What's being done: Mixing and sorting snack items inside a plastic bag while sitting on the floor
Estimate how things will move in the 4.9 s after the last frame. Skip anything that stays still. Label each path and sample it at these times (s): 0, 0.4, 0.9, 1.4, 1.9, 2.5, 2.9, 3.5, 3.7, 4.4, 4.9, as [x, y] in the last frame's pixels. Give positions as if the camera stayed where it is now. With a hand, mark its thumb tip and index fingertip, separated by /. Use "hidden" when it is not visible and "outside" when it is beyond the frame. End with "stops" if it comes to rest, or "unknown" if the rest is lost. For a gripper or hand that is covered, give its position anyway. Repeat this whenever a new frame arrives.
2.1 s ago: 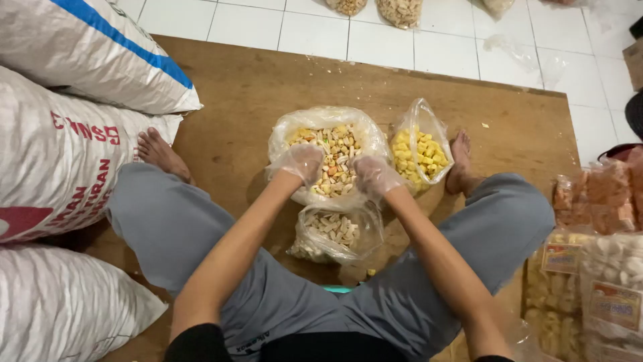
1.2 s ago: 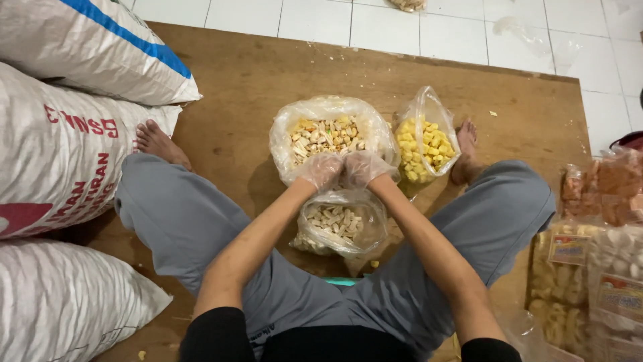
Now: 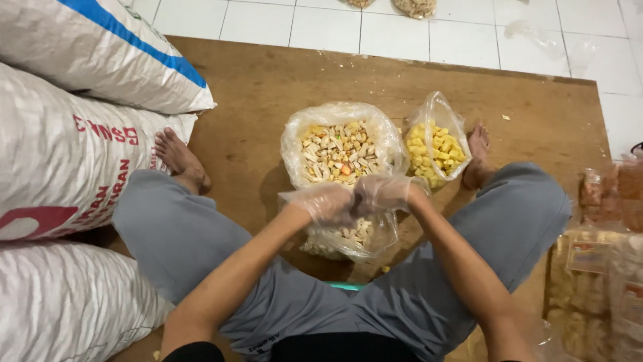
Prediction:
left hand: [336, 196]/[333, 194] [336, 172]/[334, 168] [340, 170]/[340, 167] [352, 168]/[348, 165] [359, 218]/[351, 207] [329, 161]/[330, 155] [332, 163]/[333, 162] [351, 181]/[345, 181] [360, 214]/[352, 209] [347, 196]/[337, 189] [353, 176]/[345, 164]
right hand: [358, 220]/[360, 214] [363, 162]/[362, 161] [354, 158]/[355, 154] [351, 171]/[352, 164] [362, 211]/[364, 204] [358, 158]/[359, 155] [358, 157]/[360, 154] [357, 188]/[362, 186] [368, 207]/[374, 201] [356, 207]/[365, 205] [356, 165]/[360, 162]

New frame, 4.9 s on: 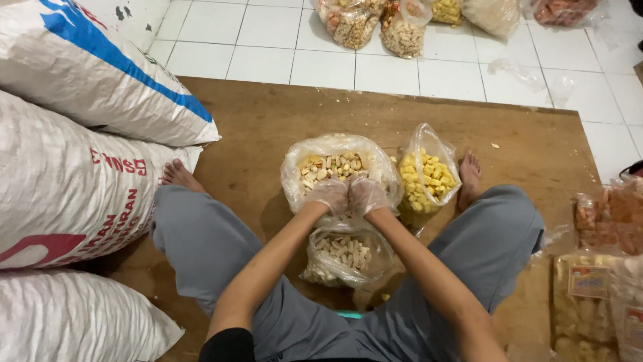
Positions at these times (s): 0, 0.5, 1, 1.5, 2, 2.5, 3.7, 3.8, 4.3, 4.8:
pale snack pieces: hidden hidden [342, 168] [351, 181] hidden hidden hidden hidden hidden hidden
left hand: [354, 204]/[347, 193] [344, 192]/[339, 190] [347, 183]/[349, 174] [350, 189]/[344, 188] [329, 197]/[328, 194] [333, 200]/[330, 197] [330, 205]/[325, 202] [327, 198]/[323, 196] [333, 201]/[328, 197] [350, 179]/[342, 180]
right hand: [357, 194]/[361, 190] [353, 194]/[353, 194] [344, 180]/[347, 174] [348, 192]/[342, 180] [352, 204]/[349, 199] [337, 200]/[341, 194] [361, 219]/[352, 208] [365, 205]/[364, 201] [342, 198]/[347, 193] [343, 182]/[345, 177]

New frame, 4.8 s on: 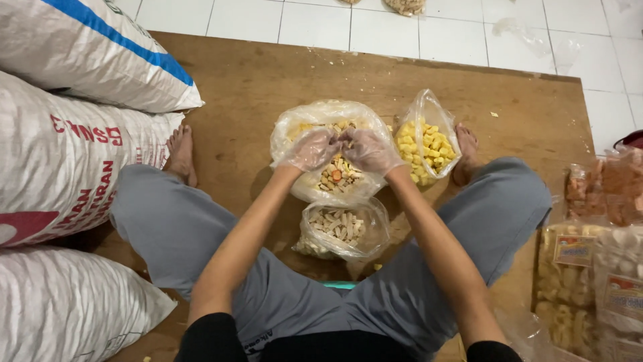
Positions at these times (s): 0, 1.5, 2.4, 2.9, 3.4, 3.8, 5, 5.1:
left hand: [345, 151]/[337, 152] [335, 170]/[327, 169] [343, 206]/[335, 205] [316, 172]/[319, 170] [338, 166]/[337, 166] [340, 191]/[333, 193] [318, 150]/[314, 150] [318, 148]/[313, 148]
right hand: [339, 154]/[340, 150] [330, 173]/[339, 171] [346, 200]/[350, 196] [353, 170]/[356, 165] [343, 163]/[347, 158] [346, 197]/[351, 191] [324, 173]/[321, 164] [324, 176]/[321, 167]

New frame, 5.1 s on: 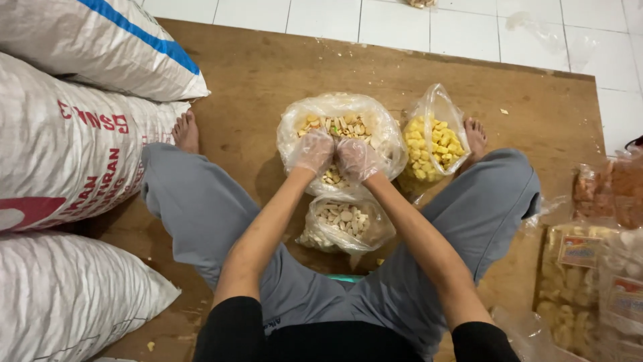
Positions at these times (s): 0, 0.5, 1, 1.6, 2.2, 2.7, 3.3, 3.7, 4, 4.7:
left hand: [325, 142]/[320, 142] [337, 161]/[334, 164] [343, 212]/[339, 205] [319, 153]/[317, 150] [339, 165]/[332, 159] [354, 151]/[351, 145] [326, 173]/[324, 173] [332, 168]/[330, 170] [343, 169]/[338, 169] [325, 169]/[320, 166]
right hand: [330, 171]/[327, 161] [337, 189]/[337, 180] [355, 229]/[355, 218] [354, 167]/[357, 164] [345, 155]/[343, 158] [346, 153]/[344, 144] [351, 177]/[352, 171] [343, 170]/[345, 169] [347, 167]/[355, 168] [353, 175]/[355, 175]

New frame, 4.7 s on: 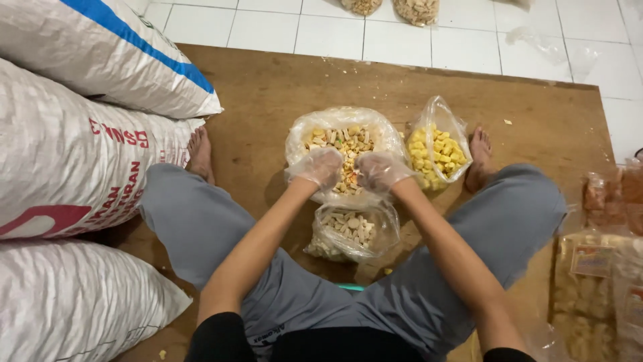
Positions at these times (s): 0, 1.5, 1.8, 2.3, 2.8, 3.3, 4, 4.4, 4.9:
left hand: [334, 177]/[329, 175] [352, 197]/[350, 194] [344, 188]/[343, 179] [353, 181]/[351, 175] [356, 176]/[352, 177] [360, 169]/[353, 171] [337, 178]/[333, 175] [345, 172]/[344, 171] [356, 168]/[350, 166]
right hand: [362, 182]/[364, 182] [368, 196]/[368, 189] [373, 179]/[374, 174] [366, 176]/[367, 176] [365, 178]/[368, 178] [358, 172]/[361, 170] [361, 174]/[362, 170] [355, 174]/[361, 171] [354, 169]/[358, 166]

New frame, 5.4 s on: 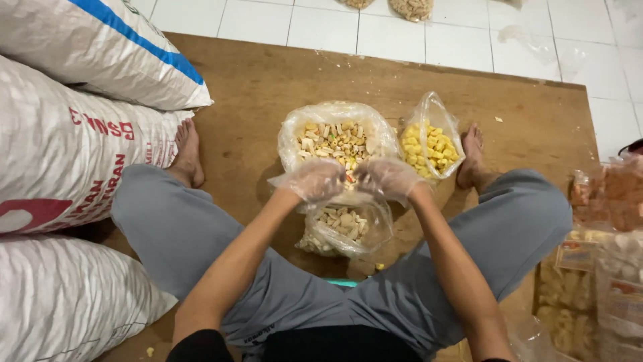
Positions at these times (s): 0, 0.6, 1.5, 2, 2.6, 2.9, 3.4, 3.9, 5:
left hand: [342, 189]/[341, 187] [338, 172]/[334, 170] [342, 200]/[336, 200] [341, 178]/[336, 176] [337, 169]/[335, 169] [343, 187]/[340, 196] [342, 170]/[337, 179] [349, 180]/[345, 178] [341, 180]/[336, 180]
right hand: [356, 192]/[358, 185] [347, 179]/[353, 176] [355, 207]/[360, 203] [355, 168]/[357, 172] [350, 170]/[351, 165] [353, 197]/[358, 190] [367, 171]/[374, 171] [355, 180]/[361, 179] [350, 181]/[353, 179]

